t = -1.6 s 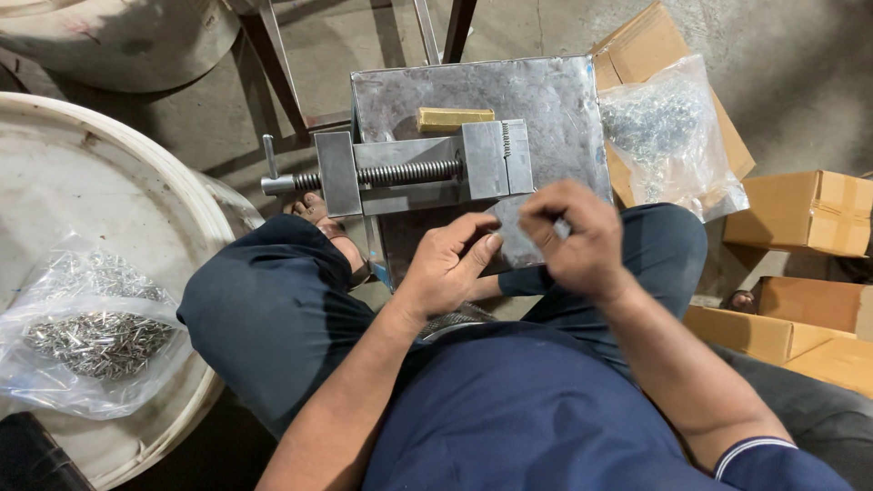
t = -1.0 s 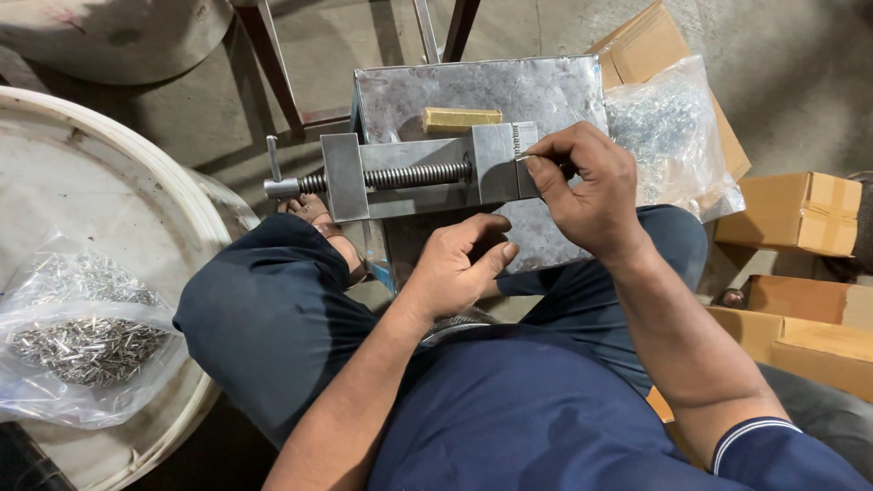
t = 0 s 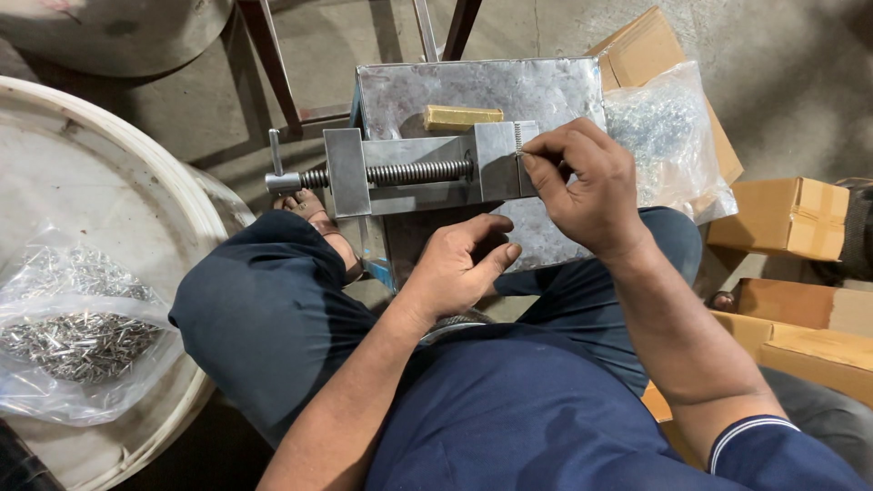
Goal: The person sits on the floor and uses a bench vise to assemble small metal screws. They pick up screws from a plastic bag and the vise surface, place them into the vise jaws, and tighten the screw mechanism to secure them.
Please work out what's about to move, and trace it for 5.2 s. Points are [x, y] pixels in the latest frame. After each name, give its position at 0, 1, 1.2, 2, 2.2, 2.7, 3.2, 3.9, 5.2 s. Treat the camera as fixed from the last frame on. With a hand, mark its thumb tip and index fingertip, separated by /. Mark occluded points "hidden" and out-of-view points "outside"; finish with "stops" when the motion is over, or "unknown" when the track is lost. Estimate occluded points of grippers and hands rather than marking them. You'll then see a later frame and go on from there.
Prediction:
small metal screw: hidden hidden hidden [544, 200] [544, 200] [541, 196] [550, 199] [524, 225] [521, 154]
left hand: [517, 250]/[511, 227] [517, 252]/[511, 227] [517, 252]/[511, 227] [514, 260]/[507, 236] [513, 261]/[506, 237] [514, 262]/[506, 239] [509, 264]/[502, 240] [494, 256]/[491, 231] [517, 256]/[512, 231]
right hand: [529, 156]/[531, 151] [526, 155]/[527, 150] [525, 155]/[524, 147] [560, 213]/[560, 204] [555, 212]/[553, 203] [557, 216]/[548, 200] [562, 215]/[560, 200] [533, 231]/[529, 228] [531, 157]/[535, 152]

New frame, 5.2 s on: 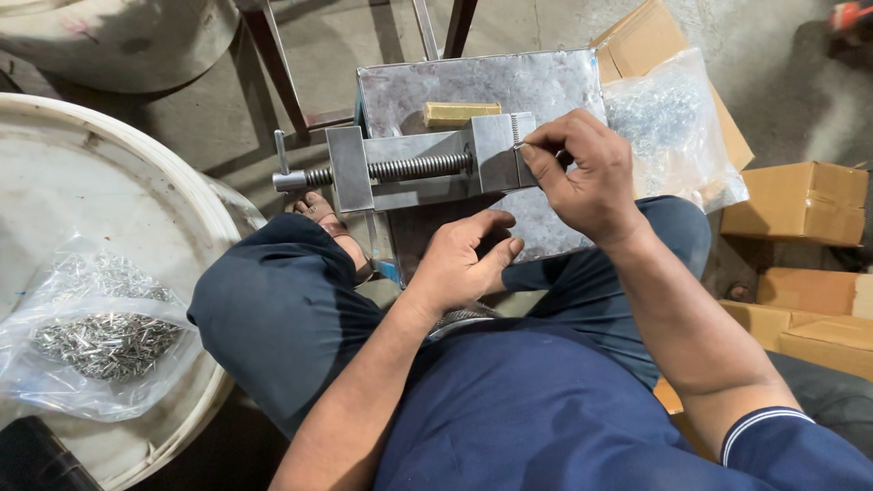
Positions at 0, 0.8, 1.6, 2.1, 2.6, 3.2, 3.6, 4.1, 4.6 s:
small metal screw: hidden hidden [537, 176] [551, 176] [533, 187] [488, 228] [502, 200] [524, 158] [519, 161]
left hand: [519, 245]/[513, 221] [518, 246]/[511, 222] [514, 250]/[508, 231] [518, 250]/[511, 229] [502, 247]/[496, 227] [492, 238]/[497, 232] [515, 244]/[509, 221] stops
right hand: [528, 147]/[532, 142] [527, 162]/[528, 152] [546, 183]/[549, 175] [550, 182]/[551, 170] [537, 192]/[538, 181] [506, 235]/[500, 227] [536, 210]/[539, 204] [538, 161]/[539, 155] [553, 161]/[550, 149]

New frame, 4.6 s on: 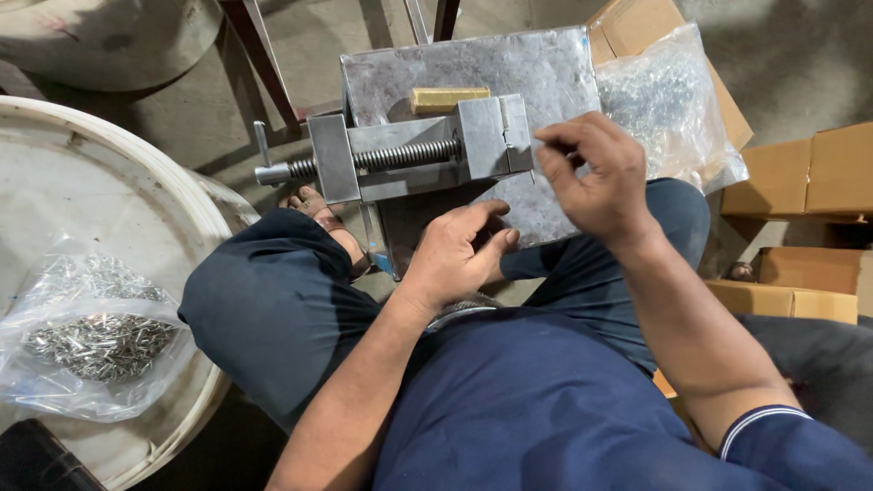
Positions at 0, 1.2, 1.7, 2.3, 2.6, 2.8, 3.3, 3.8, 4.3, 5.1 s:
small metal screw: hidden [507, 215] [514, 145] [512, 149] hidden hidden hidden hidden hidden hidden
left hand: [513, 235]/[506, 207] [507, 229]/[508, 221] [514, 235]/[507, 204] [513, 237]/[506, 206] [491, 243]/[486, 215] [476, 243]/[470, 221] [470, 244]/[465, 231] [436, 233]/[426, 214] [462, 234]/[455, 220] [472, 239]/[465, 223]
right hand: [545, 146]/[541, 133] [518, 218]/[520, 212] [528, 146]/[533, 142] [523, 156]/[523, 146] [569, 171]/[572, 159] [699, 165]/[699, 158] [654, 167]/[680, 138] [664, 157]/[655, 149] [657, 154]/[663, 139] [700, 148]/[699, 148]

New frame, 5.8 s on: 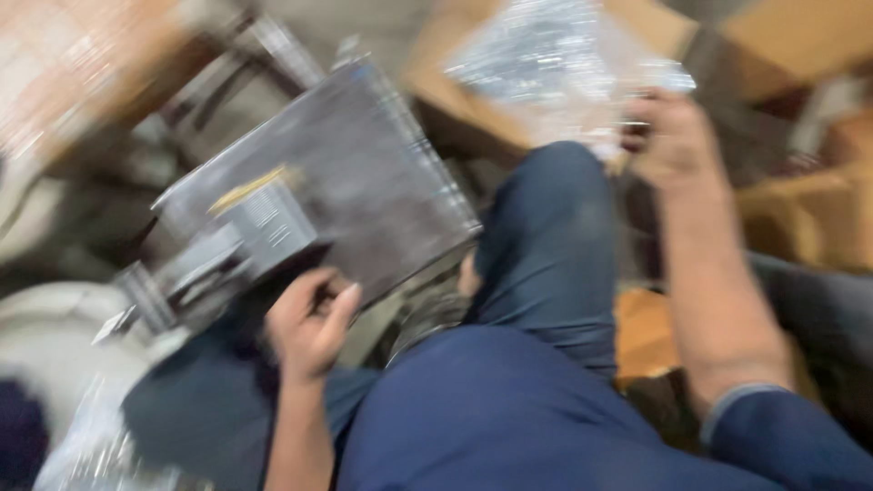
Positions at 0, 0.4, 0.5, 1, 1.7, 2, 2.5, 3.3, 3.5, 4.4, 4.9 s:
handful of small metal screws: [630, 130] [435, 168] [402, 184] [370, 206] [360, 213] stops
small metal screw: hidden hidden hidden hidden hidden [335, 282] [347, 280] [294, 221] [294, 222] [295, 230] hidden
small metal screw: hidden hidden hidden hidden hidden hidden hidden hidden hidden [397, 245] [378, 256]
left hand: [350, 291]/[336, 277] [357, 282]/[342, 271] [355, 282]/[340, 272] [353, 290]/[338, 277] [338, 298]/[325, 278] [327, 296]/[330, 278] [337, 294]/[340, 288] [338, 298]/[328, 276] [338, 298]/[329, 276] [336, 301]/[327, 287] [341, 293]/[334, 278]
right hand: [626, 97]/[628, 86] [446, 177]/[445, 164] [408, 192]/[409, 180] [383, 189]/[376, 175] [366, 243]/[368, 235] [339, 280]/[341, 278] [340, 288]/[341, 277] [291, 228]/[286, 221] [293, 230]/[285, 222] [417, 259]/[405, 249] [396, 279]/[390, 258]

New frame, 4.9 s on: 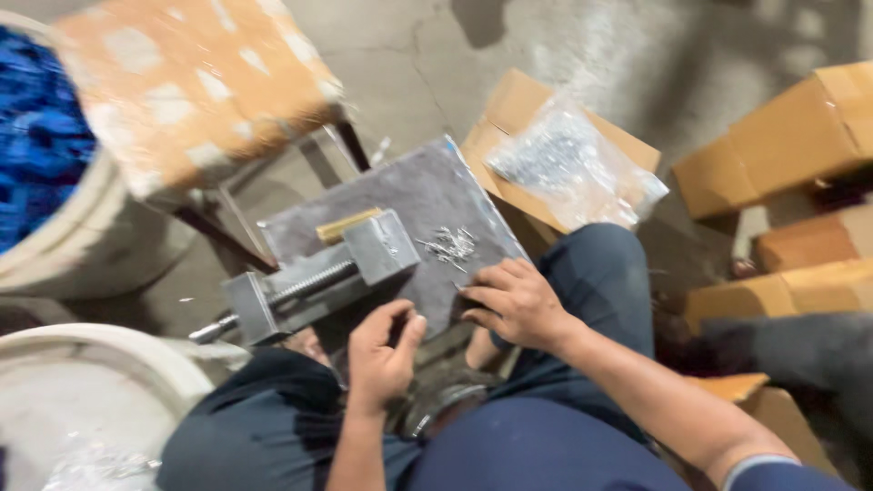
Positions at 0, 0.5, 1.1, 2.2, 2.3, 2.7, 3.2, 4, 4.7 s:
small metal screw: [458, 288] [446, 290] [432, 293] [402, 244] [401, 245] [398, 248] hidden hidden hidden
left hand: [423, 320]/[415, 306] [426, 304]/[417, 287] [429, 305]/[426, 303] [433, 314]/[423, 294] [433, 315]/[422, 294] [430, 317]/[419, 298] [427, 321]/[415, 303] [373, 331]/[361, 313] [361, 324]/[361, 318]
right hand: [473, 311]/[471, 289] [469, 275]/[473, 266] [439, 285]/[441, 296] [411, 244]/[413, 238] [411, 245]/[412, 240] [414, 240]/[410, 233] [476, 272]/[471, 263] [446, 277]/[443, 269] [397, 328]/[392, 320]

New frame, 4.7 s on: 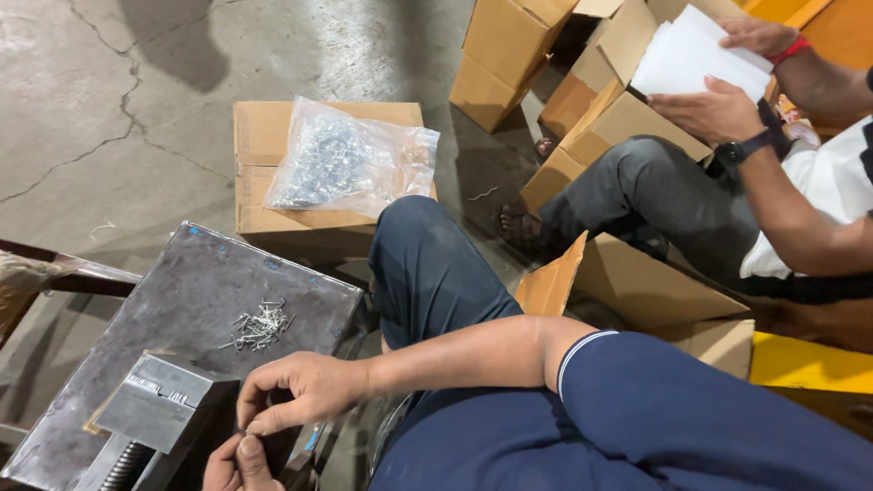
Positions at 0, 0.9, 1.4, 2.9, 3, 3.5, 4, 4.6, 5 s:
small metal screw: [243, 432] [189, 377] [188, 379] hidden hidden hidden hidden hidden hidden
small metal screw: hidden hidden hidden [290, 331] [285, 337] [274, 389] [218, 363] [198, 370] [198, 375]
left hand: [245, 438]/[247, 430] [267, 409]/[255, 404] [269, 407]/[256, 400] [265, 412]/[257, 408] [265, 411]/[257, 407] [277, 404]/[277, 400] [267, 408]/[249, 393] stops
right hand: [256, 432]/[251, 426] [199, 369]/[198, 363] [201, 370]/[194, 367] [293, 337]/[287, 330] [289, 337]/[285, 332] [275, 384]/[274, 376] [222, 361]/[222, 356] [200, 367]/[201, 359] [215, 352]/[201, 346]

